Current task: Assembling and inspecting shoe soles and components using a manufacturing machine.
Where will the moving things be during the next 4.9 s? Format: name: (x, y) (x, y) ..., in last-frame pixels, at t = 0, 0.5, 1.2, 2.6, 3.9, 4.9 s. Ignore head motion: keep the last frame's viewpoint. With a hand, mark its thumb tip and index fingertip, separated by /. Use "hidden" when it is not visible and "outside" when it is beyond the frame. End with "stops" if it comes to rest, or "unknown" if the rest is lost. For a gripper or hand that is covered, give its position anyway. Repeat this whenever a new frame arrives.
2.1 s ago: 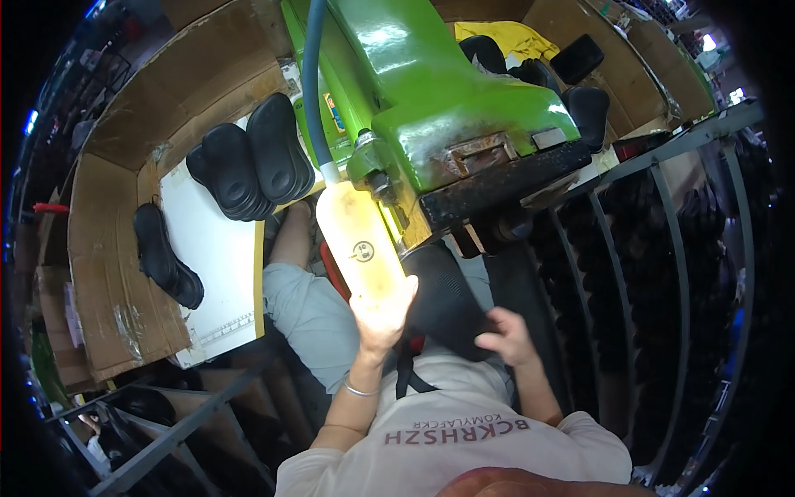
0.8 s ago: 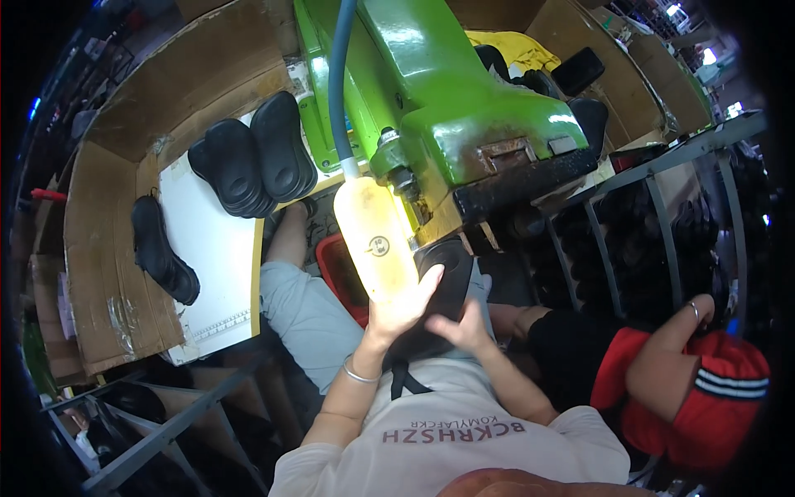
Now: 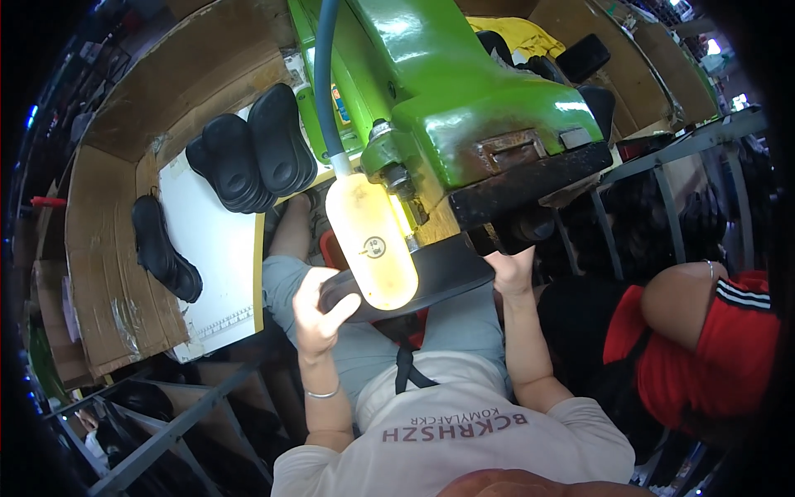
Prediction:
black shoe sole: (420, 276) (360, 298) (268, 125) stops
black shoe sole: (159, 245) (159, 245) (159, 245) (453, 281) (467, 240) (450, 283)
left hand: (354, 295)/(339, 278) (357, 341)/(335, 342) (202, 240)/(189, 244) (437, 239)/(431, 247) (423, 266)/(407, 245) (435, 249)/(431, 250)
right hand: (477, 237)/(488, 227) (395, 243)/(414, 226) (416, 260)/(424, 249) (448, 331)/(441, 300) (536, 182)/(546, 168) (446, 291)/(452, 257)

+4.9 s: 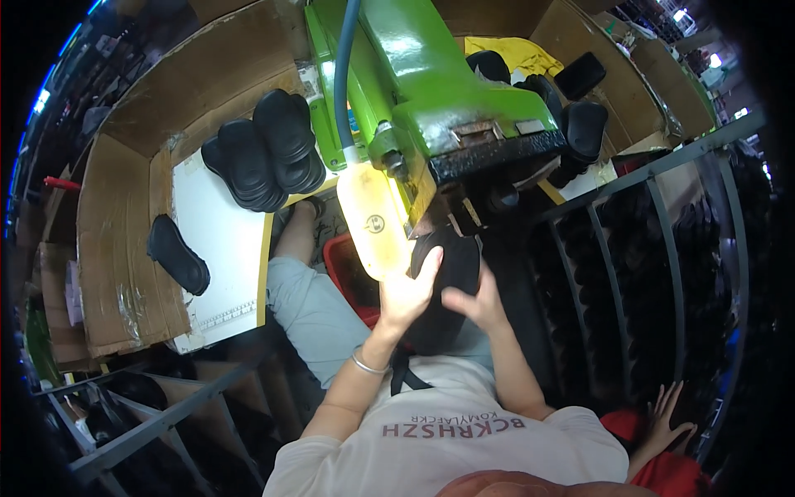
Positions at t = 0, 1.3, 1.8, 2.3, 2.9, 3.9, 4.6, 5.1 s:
black shoe sole: (447, 286) (420, 287) (384, 274) (296, 195) (245, 150) stops
black shoe sole: (178, 255) (178, 255) (178, 255) (178, 255) (285, 309) (473, 281) (404, 282) (434, 294)
left hand: (434, 252)/(430, 253) (413, 321)/(404, 318) (354, 288)/(333, 263) (190, 238)/(168, 238) (289, 364)/(271, 342) (439, 262)/(430, 256) (345, 320)/(342, 304) (419, 265)/(412, 254)
right hand: (444, 294)/(450, 262) (415, 255)/(443, 213) (440, 276)/(430, 264) (336, 251)/(329, 246) (353, 272)/(337, 278) (507, 311)/(514, 274) (444, 250)/(454, 233) (445, 343)/(437, 320)

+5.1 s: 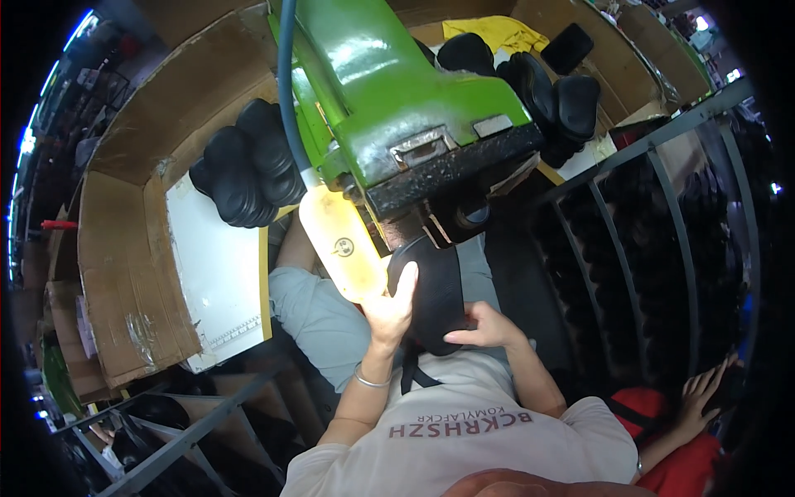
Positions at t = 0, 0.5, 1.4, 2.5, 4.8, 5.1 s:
black shoe sole: (432, 293) (470, 252) (488, 241) (424, 305) (254, 141) (244, 140)
left hand: (412, 266)/(404, 256) (409, 263)/(402, 251) (428, 249)/(398, 228) (435, 317)/(423, 293) (256, 164)/(274, 165) (240, 192)/(242, 182)
right hand: (450, 341)/(440, 317) (527, 205)/(526, 197) (560, 193)/(559, 189) (416, 261)/(440, 235) (399, 282)/(406, 263) (402, 280)/(409, 267)

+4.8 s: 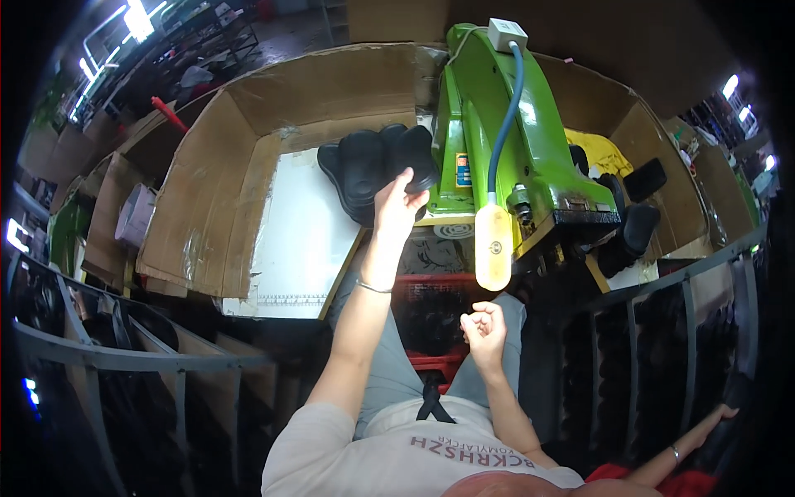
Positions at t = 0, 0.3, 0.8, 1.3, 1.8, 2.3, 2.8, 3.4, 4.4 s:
stack of black shoe soles: (627, 227) (627, 227) (627, 227) (627, 227) (627, 227) (627, 227) (621, 225) (629, 286) (582, 356)
left hand: (403, 174)/(414, 183) (386, 187)/(387, 181) (285, 290)/(258, 302) (287, 294)/(289, 286) (410, 292)/(419, 291) (576, 209)/(576, 214) (577, 217)/(580, 214) (607, 246)/(614, 268) (544, 332)/(531, 322)
right hand: (463, 319)/(475, 308) (465, 320)/(474, 313) (498, 328)/(501, 327) (506, 342)/(507, 341) (517, 352)/(517, 351) (602, 314)/(597, 318) (645, 225)/(632, 236) (645, 295)/(635, 314) (629, 406)/(603, 398)

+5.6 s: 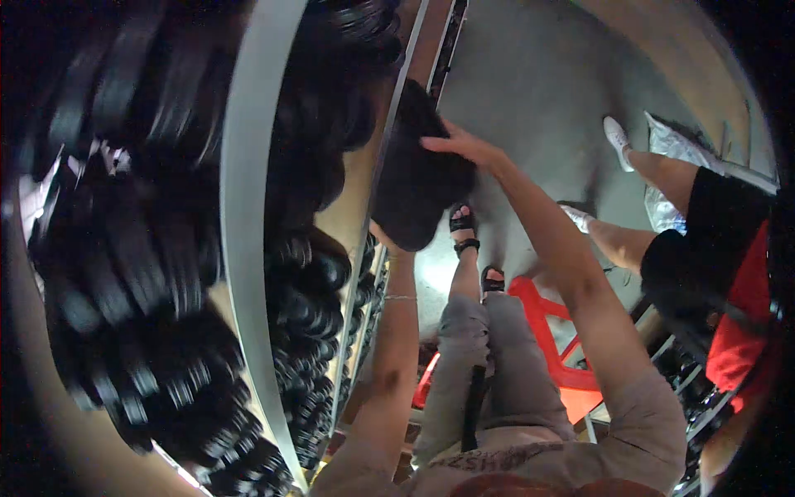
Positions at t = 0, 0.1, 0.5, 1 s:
stack of black shoe soles: (419, 171) (408, 170) (396, 166) hidden
left hand: (367, 208)/(385, 178) (369, 188)/(389, 164) (356, 193)/(364, 181) (428, 407)/(434, 397)
right hand: (424, 142)/(418, 118) (394, 124)/(405, 105) (394, 117)/(416, 97) (447, 335)/(455, 313)

